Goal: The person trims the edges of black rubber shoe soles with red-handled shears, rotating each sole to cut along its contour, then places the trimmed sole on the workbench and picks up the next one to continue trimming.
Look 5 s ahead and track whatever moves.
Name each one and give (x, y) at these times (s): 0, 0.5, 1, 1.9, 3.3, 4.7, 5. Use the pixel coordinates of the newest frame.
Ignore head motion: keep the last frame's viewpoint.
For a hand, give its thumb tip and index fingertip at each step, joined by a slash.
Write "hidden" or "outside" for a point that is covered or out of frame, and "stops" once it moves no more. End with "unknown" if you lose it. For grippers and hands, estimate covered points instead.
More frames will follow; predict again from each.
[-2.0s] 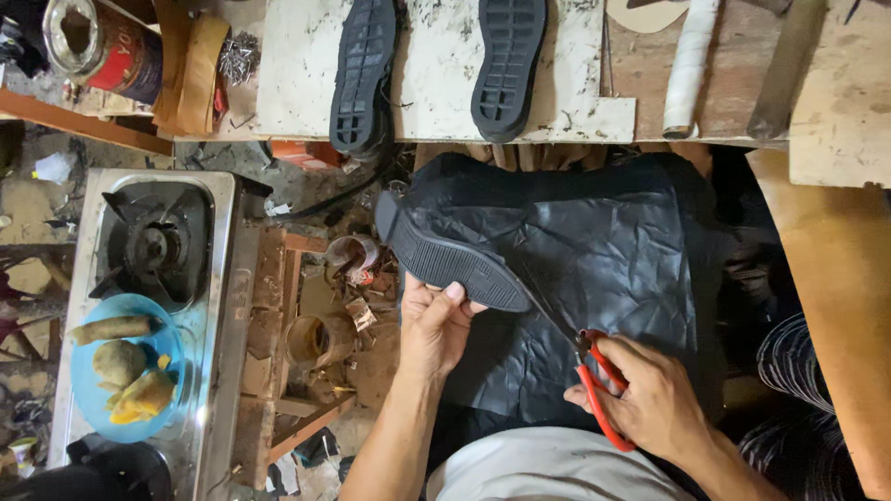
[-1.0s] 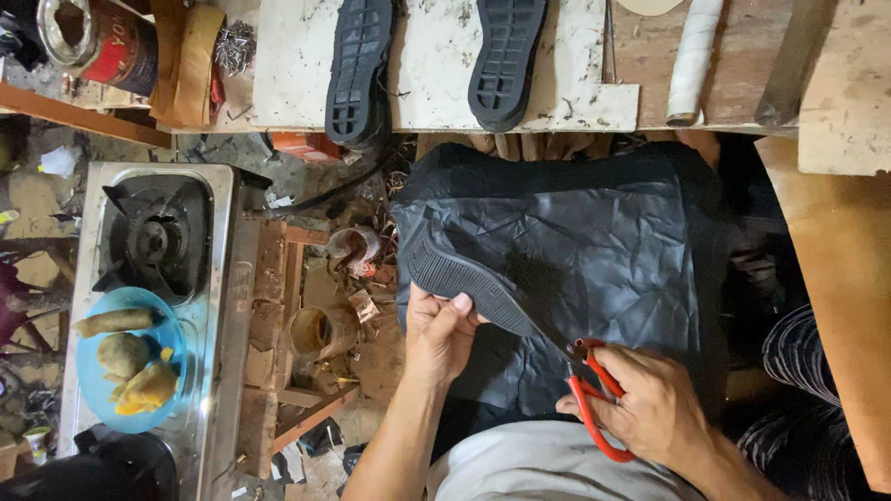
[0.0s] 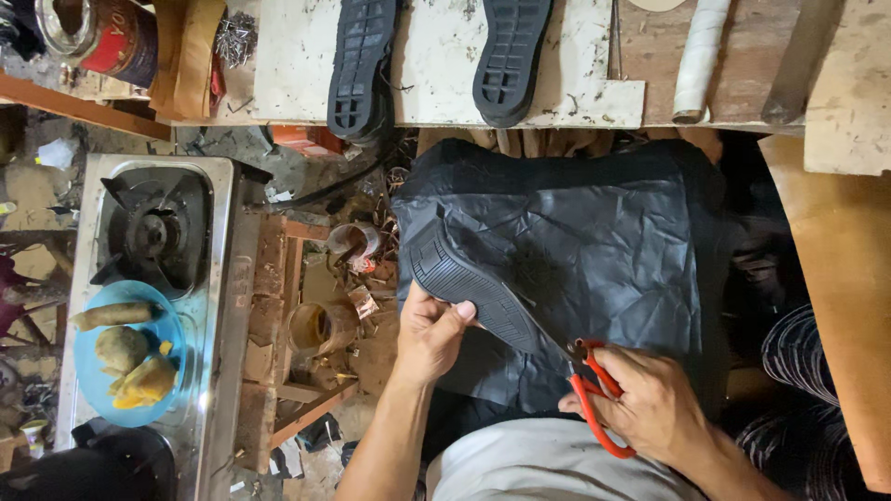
red-handled shears: (578, 356) (578, 355) (582, 355) (586, 363) (584, 368) (569, 375) (568, 355)
black rubber shoe sole: (462, 278) (471, 287) (483, 291) (483, 290) (529, 333) (493, 323) (519, 337)
left hand: (469, 307)/(460, 272) (476, 318)/(469, 274) (486, 328)/(486, 285) (484, 300)/(483, 271) (528, 332)/(534, 295) (474, 293)/(477, 267) (505, 314)/(509, 284)
right hand: (563, 406)/(584, 362) (567, 405)/(584, 356) (572, 407)/(592, 362) (580, 412)/(594, 371) (575, 407)/(580, 392) (563, 416)/(578, 399) (552, 389)/(575, 351)

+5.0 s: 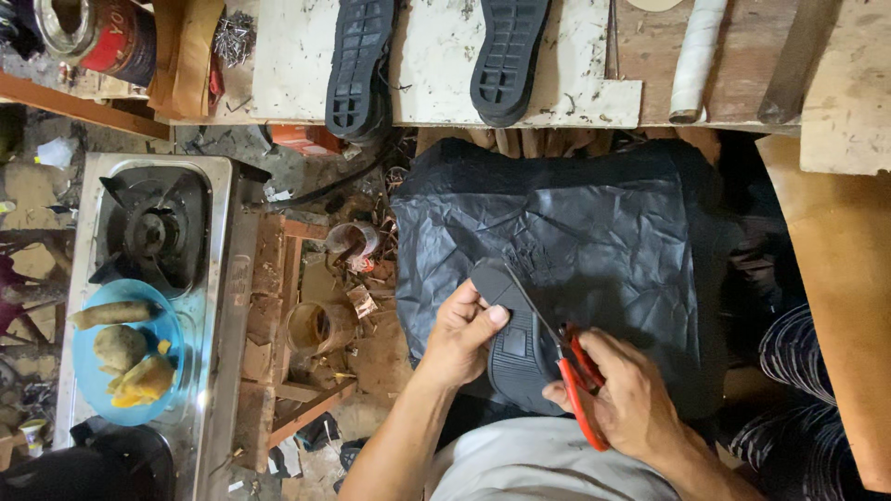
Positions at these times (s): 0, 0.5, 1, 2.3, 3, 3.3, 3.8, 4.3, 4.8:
red-handled shears: (565, 354) (580, 336) (581, 341) (633, 358) (580, 310) (587, 317) (604, 327) (614, 338) (623, 342)
black rubber shoe sole: (517, 335) (502, 304) (501, 313) (494, 322) (489, 340) (490, 346) (482, 364) (474, 390) (467, 404)
left hand: (503, 312)/(507, 283) (475, 299)/(490, 281) (484, 312)/(501, 286) (484, 338)/(494, 290) (447, 266)/(514, 282) (459, 275)/(525, 305) (471, 286)/(525, 321) (484, 307)/(528, 356) (491, 324)/(524, 376)
right hand: (549, 387)/(572, 350) (560, 384)/(589, 329) (563, 396)/(597, 342) (629, 411)/(654, 362) (566, 352)/(609, 311) (576, 359)/(614, 315) (595, 373)/(632, 319) (616, 379)/(640, 323) (635, 386)/(655, 329)

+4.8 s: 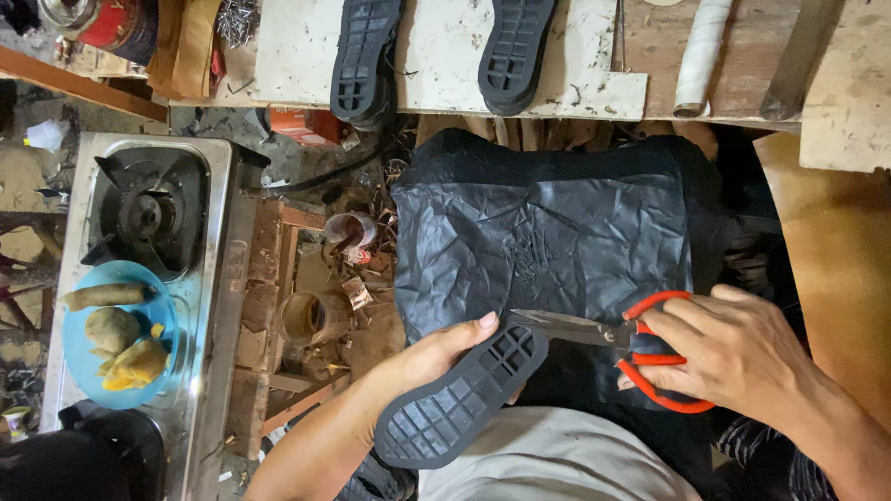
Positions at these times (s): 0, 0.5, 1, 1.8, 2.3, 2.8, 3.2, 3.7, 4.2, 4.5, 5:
red-handled shears: (620, 335) (630, 316) (589, 317) (588, 312) (587, 310) (607, 320) (583, 343) (584, 342) (574, 346) stops
black rubber shoe sole: (464, 394) (457, 309) outside (517, 21) stops
black rubber shoe sole: (363, 40) (363, 40) (363, 40) (372, 7) (366, 12) (477, 232) (470, 243) (481, 258) (486, 272) (488, 273) (492, 286)
left hand: (489, 315)/(521, 368) (458, 309)/(457, 241) (510, 73)/(474, 46) (413, 54)/(375, 27) (324, 70)/(348, 54) (493, 256)/(495, 229) (494, 279)/(479, 237) (482, 272)/(469, 233) (499, 284)/(489, 248) (495, 286)/(485, 251) (503, 299)/(496, 263)
right hand: (630, 379)/(651, 323) (620, 356)/(648, 316) (581, 347)/(609, 322) (582, 339)/(613, 323) (584, 340)/(608, 324) (593, 355)/(610, 339) (569, 383)/(583, 338) (574, 379)/(585, 358) (558, 384)/(583, 345) (555, 389)/(571, 357) (558, 383)/(580, 361)

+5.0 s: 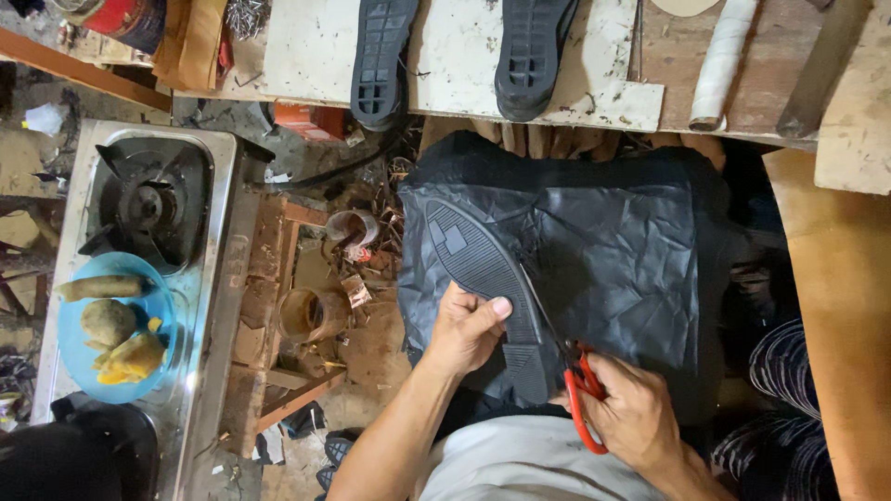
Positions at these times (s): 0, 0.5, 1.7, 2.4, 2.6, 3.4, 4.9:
red-handled shears: (571, 359) (577, 362) (576, 344) (580, 343) (582, 344) (575, 331) (606, 351)
black rubber shoe sole: (497, 292) (507, 298) (507, 295) (516, 303) (509, 298) (522, 305) (492, 309)
left hand: (506, 305)/(501, 268) (515, 316)/(515, 286) (499, 309)/(502, 268) (503, 311)/(507, 267) (490, 296)/(501, 264) (500, 303)/(510, 278) (479, 307)/(495, 277)
right hand: (558, 392)/(581, 370) (563, 397)/(583, 377) (557, 384)/(590, 356) (562, 386)/(596, 354) (562, 389)/(593, 346) (547, 380)/(586, 329) (592, 409)/(625, 357)

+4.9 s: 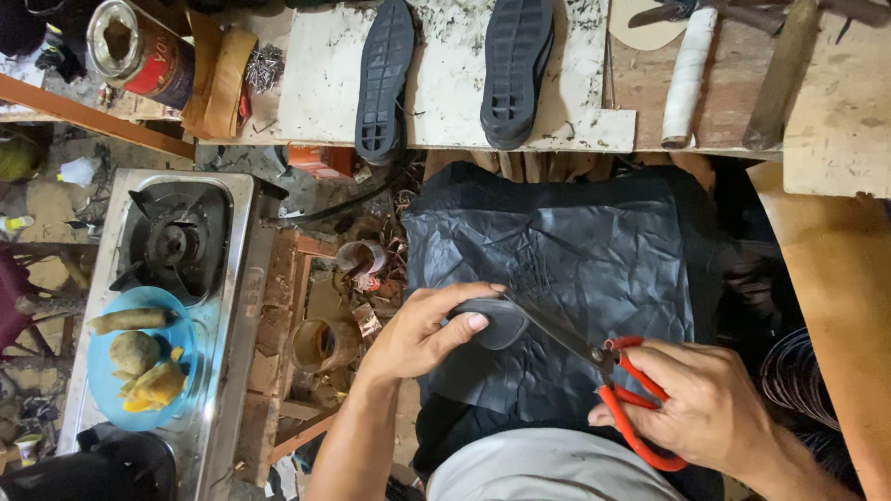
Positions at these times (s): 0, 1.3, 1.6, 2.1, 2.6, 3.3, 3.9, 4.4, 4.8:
red-handled shears: (604, 360) (620, 389) (617, 389) (615, 391) (617, 389) (597, 328) (580, 364) (582, 374) (577, 368)
black rubber shoe sole: (490, 321) (492, 352) (493, 360) (500, 359) (503, 359) (515, 334) (453, 296) (447, 298) (454, 303)
left hand: (480, 322)/(493, 294) (487, 355)/(508, 329) (488, 364)/(507, 341) (491, 361)/(510, 338) (490, 367)/(509, 339) (489, 347)/(502, 314) (457, 309)/(446, 280) (452, 315)/(440, 284) (466, 324)/(457, 286)
right hand: (595, 419)/(623, 365) (633, 447)/(645, 391) (629, 451)/(637, 380) (619, 456)/(637, 401) (632, 444)/(648, 402) (566, 374)/(571, 351) (571, 418)/(588, 358) (574, 422)/(593, 382) (567, 422)/(585, 366)

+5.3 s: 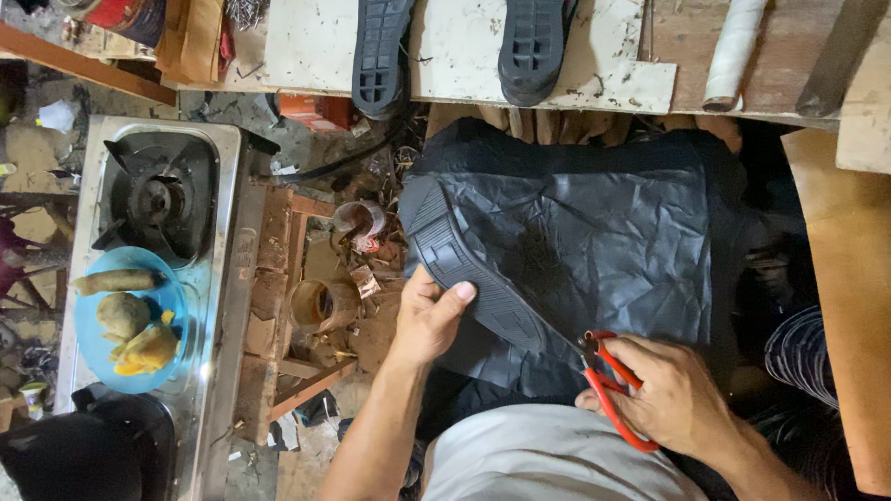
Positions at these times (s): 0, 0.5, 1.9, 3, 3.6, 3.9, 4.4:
red-handled shears: (588, 349) (587, 356) (579, 359) (591, 326) (585, 326) (605, 345) (600, 306)
black rubber shoe sole: (464, 273) (479, 284) (501, 305) (513, 287) (521, 295) (506, 296) (465, 324)
left hand: (468, 290)/(467, 258) (483, 310)/(485, 267) (505, 295)/(508, 268) (478, 270)/(497, 240) (498, 296)/(512, 261) (486, 305)/(500, 264) (422, 231)/(498, 204)
right hand: (578, 403)/(589, 344) (580, 410)/(592, 359) (572, 398)/(581, 364) (571, 359)/(597, 324) (560, 378)/(594, 324) (596, 400)/(634, 355) (586, 349)/(625, 302)

